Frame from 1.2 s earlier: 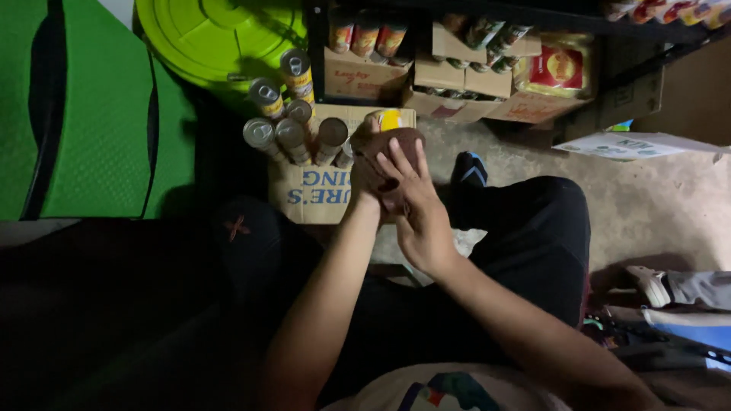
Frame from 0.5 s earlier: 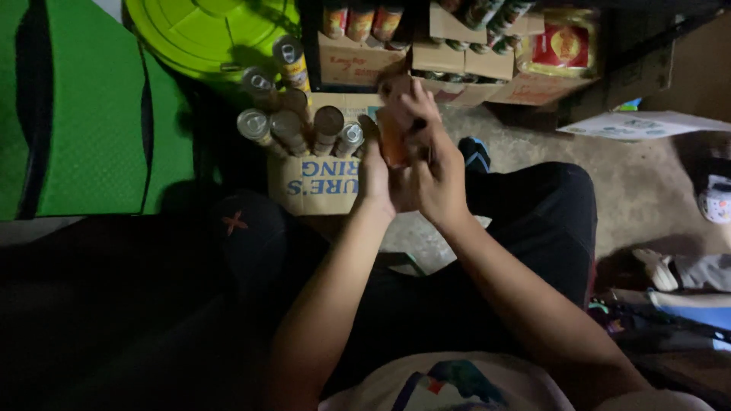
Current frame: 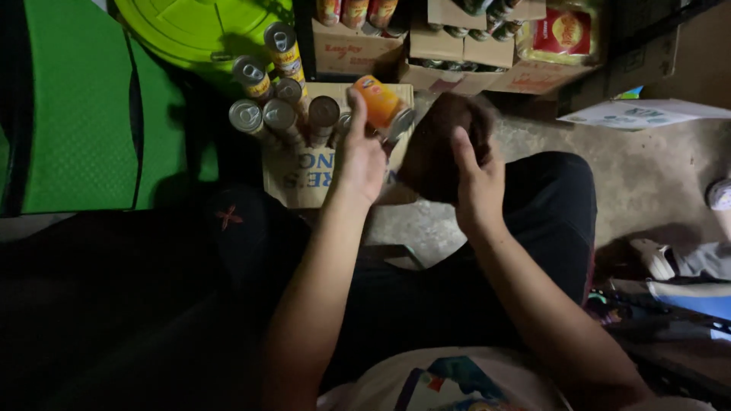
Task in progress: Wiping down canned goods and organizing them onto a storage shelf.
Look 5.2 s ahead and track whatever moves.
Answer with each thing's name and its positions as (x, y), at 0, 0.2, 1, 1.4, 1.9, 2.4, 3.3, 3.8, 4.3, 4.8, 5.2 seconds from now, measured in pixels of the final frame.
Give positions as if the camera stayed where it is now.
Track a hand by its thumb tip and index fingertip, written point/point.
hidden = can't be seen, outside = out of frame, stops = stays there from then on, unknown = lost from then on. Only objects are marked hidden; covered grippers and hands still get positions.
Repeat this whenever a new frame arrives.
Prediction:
yellow-orange labeled can: (382, 106) (393, 103) (404, 113) (393, 105) (402, 107) (399, 115) (406, 120) (399, 109) (408, 102) (427, 119) (455, 126)
dark brown cloth: (445, 143) (443, 140) (424, 162) (443, 146) (474, 140) (438, 141) (449, 146) (443, 148) (476, 139) (484, 147) (492, 160)
left hand: (354, 86)/(374, 91) (400, 104)/(403, 112) (402, 120)/(408, 121) (393, 111)/(396, 111) (417, 137)/(403, 82) (411, 141)/(412, 93) (406, 132)/(418, 92) (404, 136)/(401, 82) (429, 134)/(400, 80) (407, 117)/(410, 114) (455, 118)/(443, 114)
right hand: (452, 133)/(466, 117) (418, 145)/(439, 139) (430, 158)/(424, 139) (441, 147)/(442, 138) (456, 144)/(468, 116) (429, 143)/(415, 113) (438, 152)/(446, 146) (443, 140)/(457, 147) (469, 130)/(479, 105) (470, 125)/(486, 108) (468, 145)/(487, 121)

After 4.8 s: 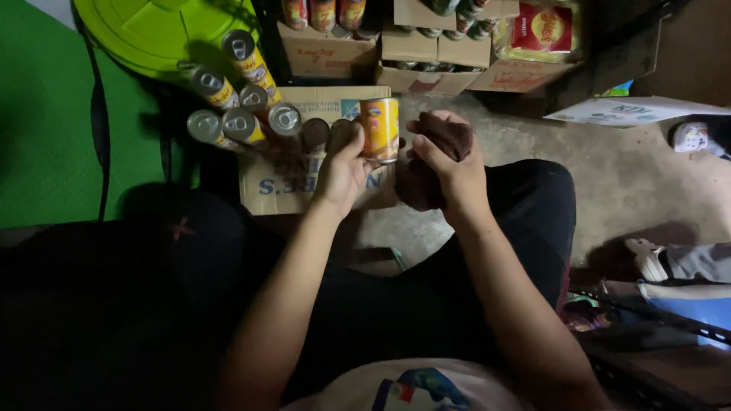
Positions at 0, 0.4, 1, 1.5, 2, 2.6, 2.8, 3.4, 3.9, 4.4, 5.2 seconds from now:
yellow-orange labeled can: (379, 129) (406, 136) (498, 23) outside outside outside outside hidden hidden hidden hidden
dark brown cloth: (432, 158) (444, 170) (513, 93) (527, 13) (517, 16) (512, 15) (514, 14) (502, 49) (421, 173) (416, 166) (341, 175)
yellow-orange labeled can: (243, 53) (243, 53) (243, 53) (243, 53) (243, 53) (243, 53) (243, 53) (243, 53) (267, 78) (270, 67) (343, 163)
left hand: (360, 128)/(366, 123) (403, 129)/(401, 122) (488, 59)/(481, 13) outside outside outside outside (444, 182)/(457, 172) (268, 77)/(262, 48) (286, 92)/(274, 45) (323, 143)/(336, 141)
right hand: (414, 137)/(434, 118) (417, 155)/(438, 130) (495, 70)/(522, 51) outside outside outside outside (503, 16)/(511, 5) (444, 141)/(420, 149) (436, 152)/(420, 150) (363, 204)/(332, 155)

